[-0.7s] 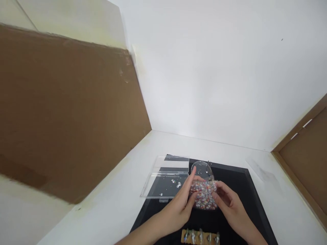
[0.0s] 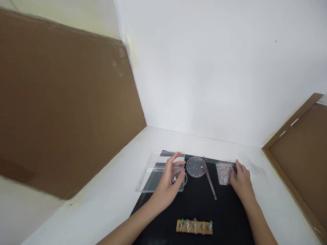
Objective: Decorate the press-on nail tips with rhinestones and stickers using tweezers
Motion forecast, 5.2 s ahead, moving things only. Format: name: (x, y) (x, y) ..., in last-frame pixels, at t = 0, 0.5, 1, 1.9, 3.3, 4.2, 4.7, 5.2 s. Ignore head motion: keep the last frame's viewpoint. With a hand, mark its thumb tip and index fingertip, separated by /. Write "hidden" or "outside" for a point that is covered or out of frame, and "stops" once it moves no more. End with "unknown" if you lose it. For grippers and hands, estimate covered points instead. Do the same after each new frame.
curved metal tweezers: (210, 180) (210, 180) (206, 160) (164, 164) (180, 153) (170, 154) (153, 167) (152, 168)
left hand: (182, 168)/(178, 154) (168, 157)/(171, 152) (149, 142)/(153, 141) (156, 148)/(160, 156) stops
right hand: (229, 166)/(233, 161) (209, 182)/(211, 173) (223, 174)/(221, 166) (209, 181)/(200, 175) (212, 171)/(204, 164) (208, 172)/(201, 165) (201, 183)/(188, 177) (199, 184)/(188, 178)

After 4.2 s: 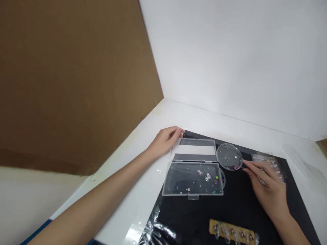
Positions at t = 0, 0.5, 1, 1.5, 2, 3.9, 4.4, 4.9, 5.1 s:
curved metal tweezers: (244, 165) (224, 179) (224, 180) (224, 184) (222, 186) hidden (240, 186) (248, 186) (248, 187)
right hand: (248, 167)/(243, 160) (238, 180)/(227, 173) (236, 181)/(226, 175) (239, 181)/(227, 178) (237, 182)/(226, 180) unknown

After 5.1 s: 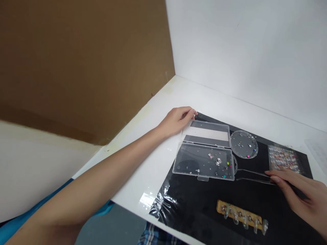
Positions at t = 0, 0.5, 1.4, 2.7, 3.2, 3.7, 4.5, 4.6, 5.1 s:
curved metal tweezers: (261, 178) (261, 175) (259, 170) (282, 157) (271, 155) (262, 152) (265, 161) (264, 164) (266, 174)
left hand: (194, 111)/(197, 117) (197, 113)/(197, 119) (197, 114)/(198, 119) (196, 117)/(198, 118) (197, 116)/(197, 118) (198, 117)/(197, 119) stops
right hand: (277, 180)/(268, 176) (277, 180)/(268, 175) (279, 180)/(267, 174) (294, 166)/(289, 160) (281, 162)/(276, 155) (271, 158)/(267, 151) (276, 168)/(269, 161) (277, 172)/(268, 164) (286, 187)/(278, 174)

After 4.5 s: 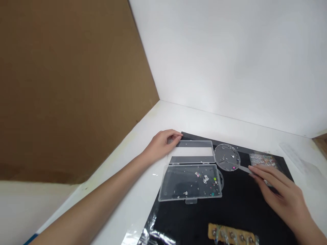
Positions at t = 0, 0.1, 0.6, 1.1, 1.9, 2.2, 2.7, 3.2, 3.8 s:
curved metal tweezers: (246, 170) (245, 174) (248, 184) (249, 183) (247, 157) (246, 156) (245, 159) (244, 160) (242, 163)
right hand: (256, 175)/(248, 170) (257, 179)/(247, 173) (267, 193)/(255, 182) (268, 191)/(257, 185) (254, 164)/(251, 158) (252, 164)/(250, 157) (252, 165)/(247, 159) (252, 166)/(246, 160) (249, 168)/(241, 162)

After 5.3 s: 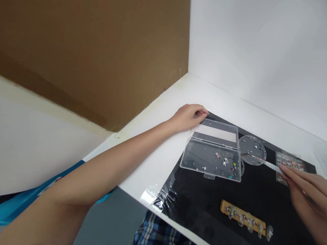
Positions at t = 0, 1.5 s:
curved metal tweezers: (271, 166) outside
left hand: (205, 115)/(208, 117) (199, 158)/(185, 136)
right hand: (287, 179)/(287, 168) outside/(300, 180)

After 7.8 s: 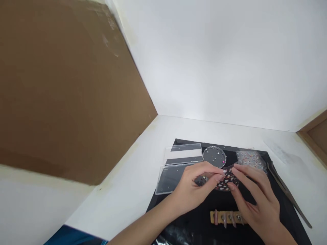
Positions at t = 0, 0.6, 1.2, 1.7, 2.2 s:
single clear nail sticker sheet: (226, 180) (231, 188) (228, 188) stops
left hand: (221, 175)/(226, 176) (228, 193)/(231, 192) (222, 196)/(230, 200) (221, 205)/(229, 207) (219, 210)/(226, 209)
right hand: (231, 181)/(231, 168) (233, 189)/(227, 184) (234, 194)/(228, 195) (234, 201)/(226, 206) (233, 198)/(224, 202)

